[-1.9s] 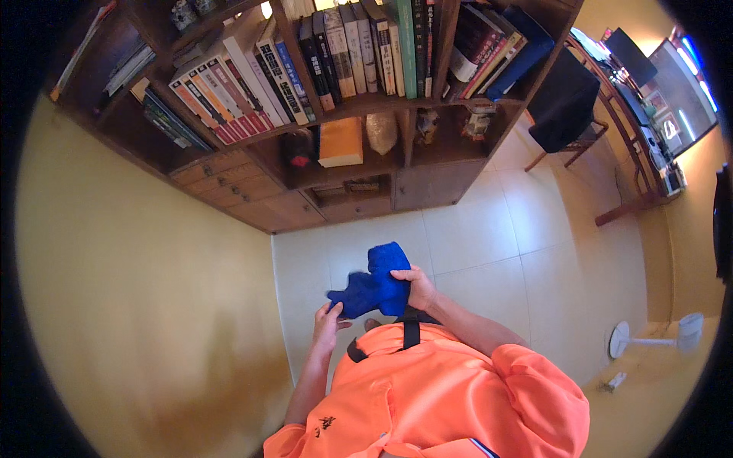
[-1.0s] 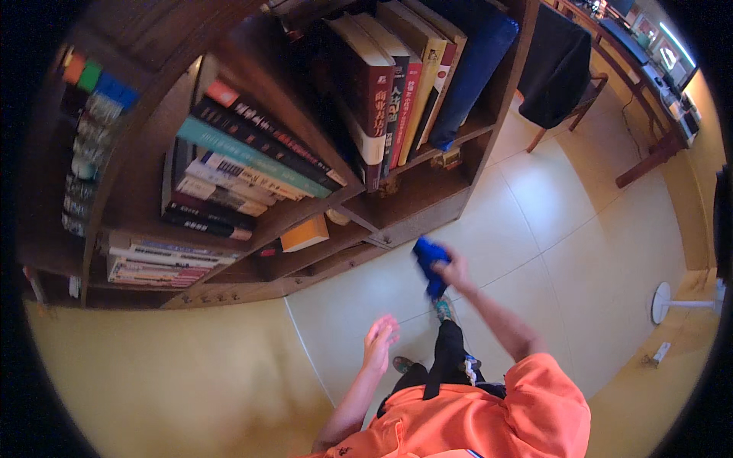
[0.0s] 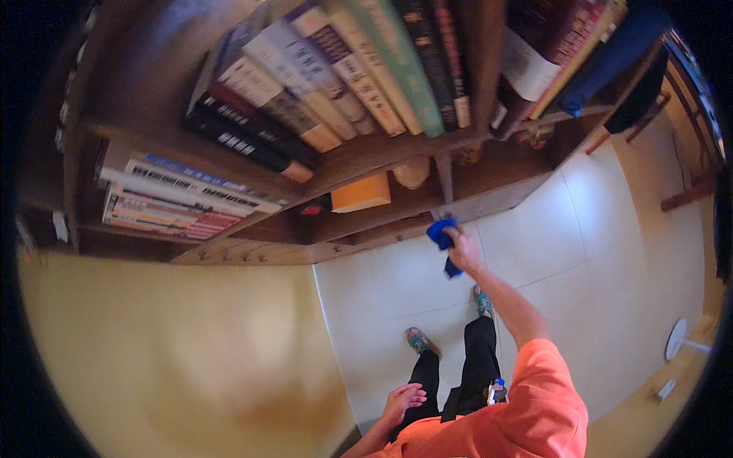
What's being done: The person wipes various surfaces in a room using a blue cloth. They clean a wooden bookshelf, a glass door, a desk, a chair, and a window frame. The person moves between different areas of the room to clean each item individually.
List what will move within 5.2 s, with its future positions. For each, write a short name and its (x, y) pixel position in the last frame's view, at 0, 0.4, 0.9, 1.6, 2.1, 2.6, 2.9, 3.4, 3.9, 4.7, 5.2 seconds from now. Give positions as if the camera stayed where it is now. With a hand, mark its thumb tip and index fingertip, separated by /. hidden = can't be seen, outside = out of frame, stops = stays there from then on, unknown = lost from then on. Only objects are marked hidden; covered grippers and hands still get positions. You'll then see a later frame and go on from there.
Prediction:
blue cloth: (443, 238) (431, 203) (342, 234) (302, 295) (183, 252) (192, 249) (174, 286) (84, 238) (64, 296) hidden hidden
left hand: (414, 387)/(420, 386) (411, 396)/(417, 393) (399, 395)/(405, 391) (374, 371)/(381, 368) (336, 353)/(340, 349) (312, 338)/(317, 334) (303, 337)/(309, 335) (301, 334)/(307, 330) (292, 330)/(297, 329) (288, 314)/(292, 311) (89, 298)/(90, 291)
right hand: (453, 249)/(445, 230) (435, 221)/(427, 197) (338, 243)/(336, 227) (307, 292)/(290, 288) (193, 257)/(178, 243) (206, 254)/(188, 245) (181, 284)/(162, 273) (89, 236)/(77, 229) (66, 286)/(54, 294) unknown

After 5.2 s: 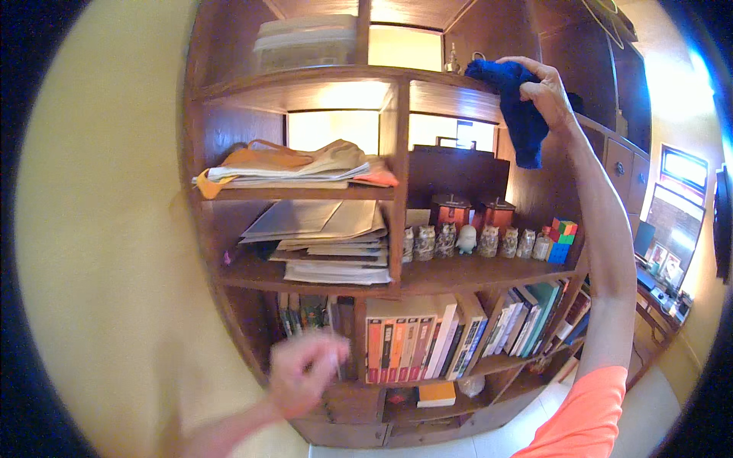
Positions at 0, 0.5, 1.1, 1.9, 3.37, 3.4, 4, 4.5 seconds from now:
blue cloth: (518, 103) (608, 120) (614, 133) (586, 82) (444, 63) (474, 70) (525, 85) (458, 69)
brass gourd ornament: (452, 61) (452, 61) hidden hidden outside outside hidden hidden
left hand: (335, 355)/(342, 352) (506, 72)/(474, 61) (474, 86)/(454, 79) (471, 78)/(439, 73) (456, 33)/(421, 31) (457, 30)/(422, 29) (453, 27)/(413, 39) (458, 25)/(421, 31)
right hand: (524, 90)/(504, 65) (606, 122)/(599, 85) (605, 138)/(600, 100) (583, 69)/(572, 31) (437, 67)/(434, 65) (421, 62)/(418, 61) (473, 82)/(472, 79) (424, 58)/(417, 55)

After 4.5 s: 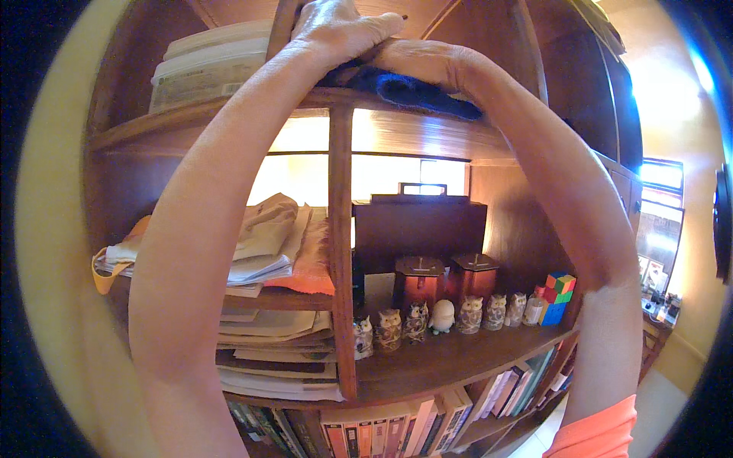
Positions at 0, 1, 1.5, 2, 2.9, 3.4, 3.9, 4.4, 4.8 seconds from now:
blue cloth: (407, 92) (465, 99) (465, 99) (465, 99) (503, 114) (534, 82) (568, 152) (613, 160) (591, 142)
brass padlock: hidden (397, 65) (400, 78) (400, 79) (402, 85) stops
brass gourd ornament: hidden (357, 4) hidden hidden hidden (362, 70) stops
left hand: (408, 27)/(355, 44) (418, 46)/(371, 65) (356, 83)/(374, 89) (376, 92)/(379, 90) (388, 79)/(365, 84) (397, 58)/(365, 63) (372, 60)/(363, 63) (402, 61)/(387, 68) (399, 69)/(384, 74)
right hand: (357, 80)/(351, 78) (389, 28)/(390, 51) (394, 80)/(405, 83) (401, 81)/(411, 83) (459, 105)/(446, 102) (515, 53)/(495, 23) (546, 119)/(532, 112) (595, 126)/(585, 118) (577, 124)/(564, 119)

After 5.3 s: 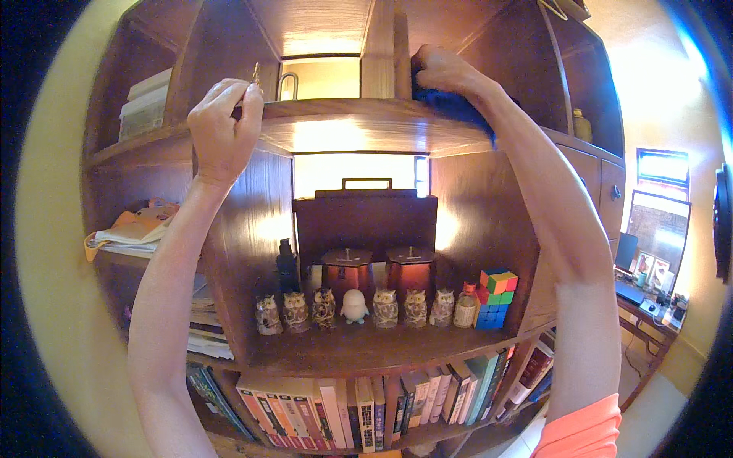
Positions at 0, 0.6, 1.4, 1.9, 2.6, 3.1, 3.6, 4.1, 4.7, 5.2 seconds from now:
blue cloth: (449, 105) (530, 138) (436, 95) (432, 89) (460, 96) (442, 63) (488, 67) (496, 104) (552, 51) (567, 149)
left hand: (252, 86)/(250, 94) (250, 87)/(248, 95) (246, 102)/(252, 106) (250, 107)/(257, 108) (246, 102)/(254, 106) (252, 105)/(259, 106) (248, 105)/(256, 105) (248, 106)/(256, 104) (244, 108)/(249, 105) (220, 99)/(227, 82)
right hand: (421, 81)/(412, 74) (521, 97)/(515, 90) (410, 77)/(406, 72) (401, 63)/(405, 52) (453, 92)/(447, 67) (432, 48)/(431, 31) (482, 54)/(479, 40) (490, 100)/(496, 87) (557, 34)/(575, 33) (562, 134)/(553, 121)

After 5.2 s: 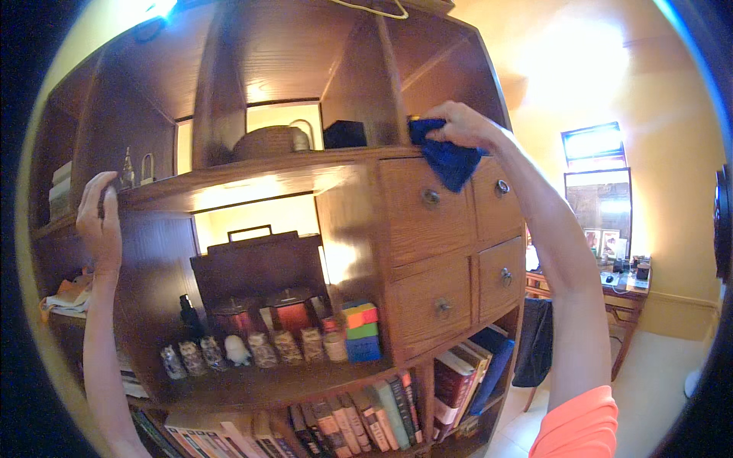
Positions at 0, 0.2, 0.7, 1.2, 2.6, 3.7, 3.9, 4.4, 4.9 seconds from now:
blue cloth: (447, 153) (501, 149) (486, 148) (477, 103) (422, 121) (397, 115) (399, 115) (424, 78) (451, 112)
left hand: (105, 190)/(109, 175) (120, 199)/(125, 184) (307, 151)/(314, 144) (414, 176)/(425, 162) (400, 157)/(393, 145) stops
right hand: (434, 139)/(423, 128) (484, 136)/(473, 129) (471, 135)/(462, 126) (476, 83)/(471, 78) (412, 110)/(406, 97) (390, 110)/(386, 92) (386, 108)/(383, 92) (425, 64)/(428, 57) (449, 99)/(448, 89)

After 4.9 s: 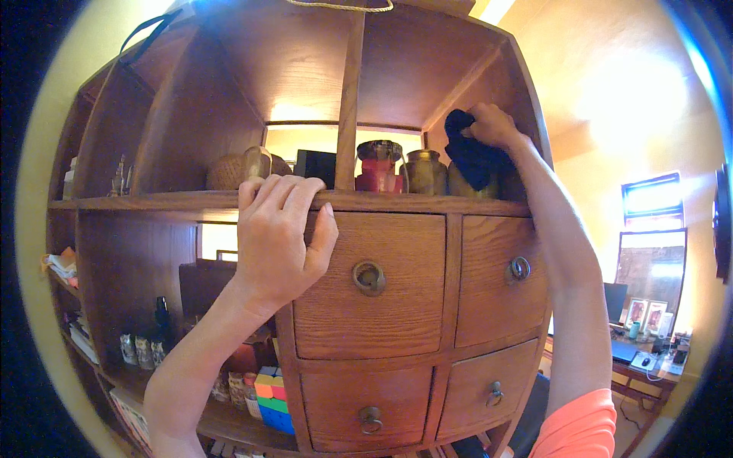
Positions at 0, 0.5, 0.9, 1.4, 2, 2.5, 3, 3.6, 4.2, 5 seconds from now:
blue cloth: (470, 149) (464, 128) (527, 129) (542, 145) (543, 146) stops
glass jar with red contents: (379, 168) (379, 168) (379, 168) (379, 168) (379, 168) (379, 168) (358, 168) (355, 167) (354, 163) (346, 150)
small brass jar: (423, 174) (423, 174) (423, 174) (423, 174) (423, 174) (423, 174) (423, 174) (423, 174) (423, 174) (400, 165)
large brass jar: (471, 180) (471, 180) (471, 180) (465, 178) (456, 176) (512, 178) stops
left hand: (322, 211)/(318, 187) (319, 209)/(315, 187) (441, 138)/(450, 117) (471, 153)/(449, 129) (479, 149)/(455, 125) (453, 134)/(435, 101) (389, 179)/(368, 159) (382, 181)/(378, 165) (390, 183)/(384, 156) (422, 163)/(405, 151)
right hand: (466, 132)/(468, 119) (471, 114)/(480, 104) (538, 119)/(543, 111) (559, 134)/(558, 133) (558, 134)/(560, 136) (561, 137)/(559, 136) (559, 138)/(558, 136) (552, 140)/(557, 135) (551, 142)/(556, 134) (558, 142)/(558, 135)

